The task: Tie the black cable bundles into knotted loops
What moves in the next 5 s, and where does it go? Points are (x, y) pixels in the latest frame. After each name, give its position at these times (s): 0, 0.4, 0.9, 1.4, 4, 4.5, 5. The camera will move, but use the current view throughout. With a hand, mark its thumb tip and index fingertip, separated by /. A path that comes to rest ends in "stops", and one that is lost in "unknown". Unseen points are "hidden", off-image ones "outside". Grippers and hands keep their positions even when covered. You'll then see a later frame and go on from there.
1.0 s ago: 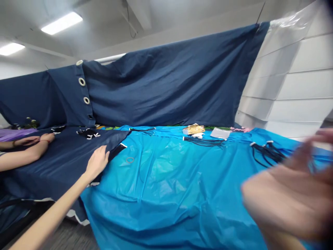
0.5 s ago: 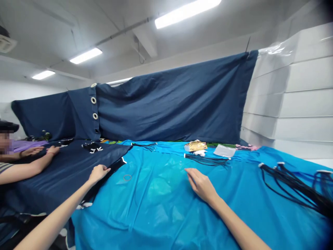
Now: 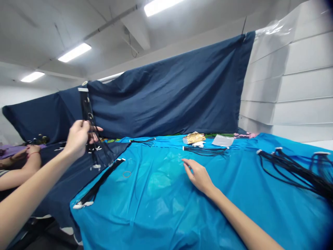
black cable bundle with white connectors: (140, 172) (177, 177) (187, 180) (182, 183) (169, 167) (171, 165) (168, 164)
right hand: (185, 166)/(181, 161) (187, 163)/(187, 149) (183, 171)/(176, 159) (182, 164)/(183, 171) (191, 162)/(192, 168) (203, 156)/(202, 153) (196, 156)/(195, 147)

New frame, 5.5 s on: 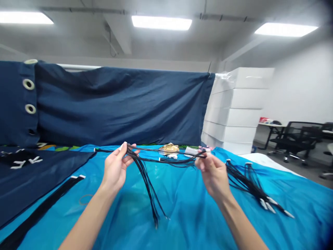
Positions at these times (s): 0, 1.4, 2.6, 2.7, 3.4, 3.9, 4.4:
black cable bundle with white connectors: (142, 165) (163, 210) (166, 201) (165, 202) (159, 208) (152, 214) (146, 201)
left hand: (128, 144)/(131, 146) (161, 179)/(159, 180) (154, 182)/(157, 183) (155, 184)/(156, 188) (168, 175)/(162, 183) (163, 178)/(157, 192) unknown
right hand: (207, 157)/(199, 155) (158, 178)/(154, 183) (167, 172)/(165, 176) (167, 172)/(164, 176) (159, 176)/(157, 185) (154, 187)/(156, 193) (164, 179)/(161, 179)

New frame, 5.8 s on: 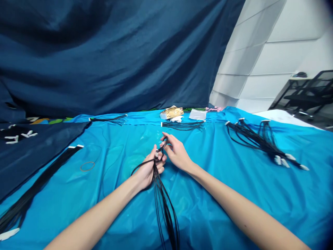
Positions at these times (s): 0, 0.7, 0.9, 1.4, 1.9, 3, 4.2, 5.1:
black cable bundle with white connectors: (157, 177) (154, 176) (155, 177) (156, 178) (155, 181) (151, 176) (149, 181) (151, 181)
left hand: (158, 144)/(160, 158) (155, 148)/(153, 157) (155, 149)/(153, 159) (155, 148)/(153, 159) (153, 148)/(153, 157) (149, 145)/(148, 156) (154, 146)/(151, 158) (155, 148)/(153, 158)
right hand: (164, 144)/(160, 133) (157, 168)/(152, 165) (157, 168)/(154, 167) (156, 169)/(152, 166) (156, 172)/(150, 171) (152, 170)/(145, 169) (151, 174)/(146, 172) (151, 173)/(147, 174)

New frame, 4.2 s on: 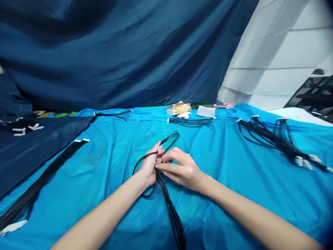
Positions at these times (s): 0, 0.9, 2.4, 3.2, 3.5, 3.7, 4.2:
black cable bundle with white connectors: (159, 178) (161, 178) (165, 177) (165, 179) stops
left hand: (162, 141)/(160, 153) (163, 143)/(162, 154) (156, 139)/(160, 155) (156, 141)/(160, 158) stops
right hand: (161, 170)/(156, 168) (162, 169)/(157, 170) (165, 154)/(166, 157) (165, 154)/(167, 159) (164, 152)/(166, 157) (164, 151)/(164, 157) (164, 152)/(166, 159)

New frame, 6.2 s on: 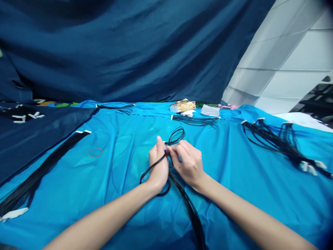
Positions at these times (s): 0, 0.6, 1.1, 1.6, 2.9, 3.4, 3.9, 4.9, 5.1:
black cable bundle with white connectors: (172, 178) (172, 179) (163, 168) (166, 175) (165, 171) (167, 172) (169, 173) (167, 173) (162, 168)
right hand: (170, 148)/(172, 155) (170, 150)/(170, 155) (173, 165)/(167, 161) (169, 171)/(162, 169) (181, 140)/(177, 140) (172, 146)/(173, 151) (172, 146)/(173, 152) (172, 147)/(169, 145) (173, 158)/(165, 153)

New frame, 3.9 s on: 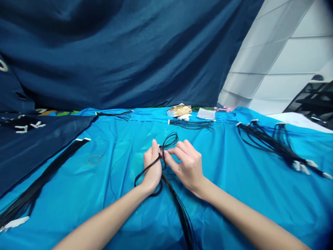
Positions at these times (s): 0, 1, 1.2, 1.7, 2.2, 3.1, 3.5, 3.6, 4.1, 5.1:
black cable bundle with white connectors: (164, 178) (163, 178) (158, 173) (155, 172) (154, 176) (159, 177) (159, 177) (159, 177) (159, 174) (161, 176)
left hand: (155, 142)/(160, 157) (153, 138)/(159, 153) (147, 134)/(154, 150) (153, 140)/(153, 149) (156, 144)/(156, 151) (160, 146)/(158, 154) (159, 144)/(158, 154) (159, 142)/(158, 153) (154, 137)/(158, 153) (152, 138)/(159, 155)
right hand: (167, 151)/(168, 157) (166, 152)/(165, 150) (168, 163)/(160, 158) (175, 155)/(168, 152) (173, 156)/(168, 155) (162, 173)/(156, 170) (164, 169)/(158, 169) (168, 162)/(163, 162) (192, 137)/(190, 130) (168, 154)/(166, 155)

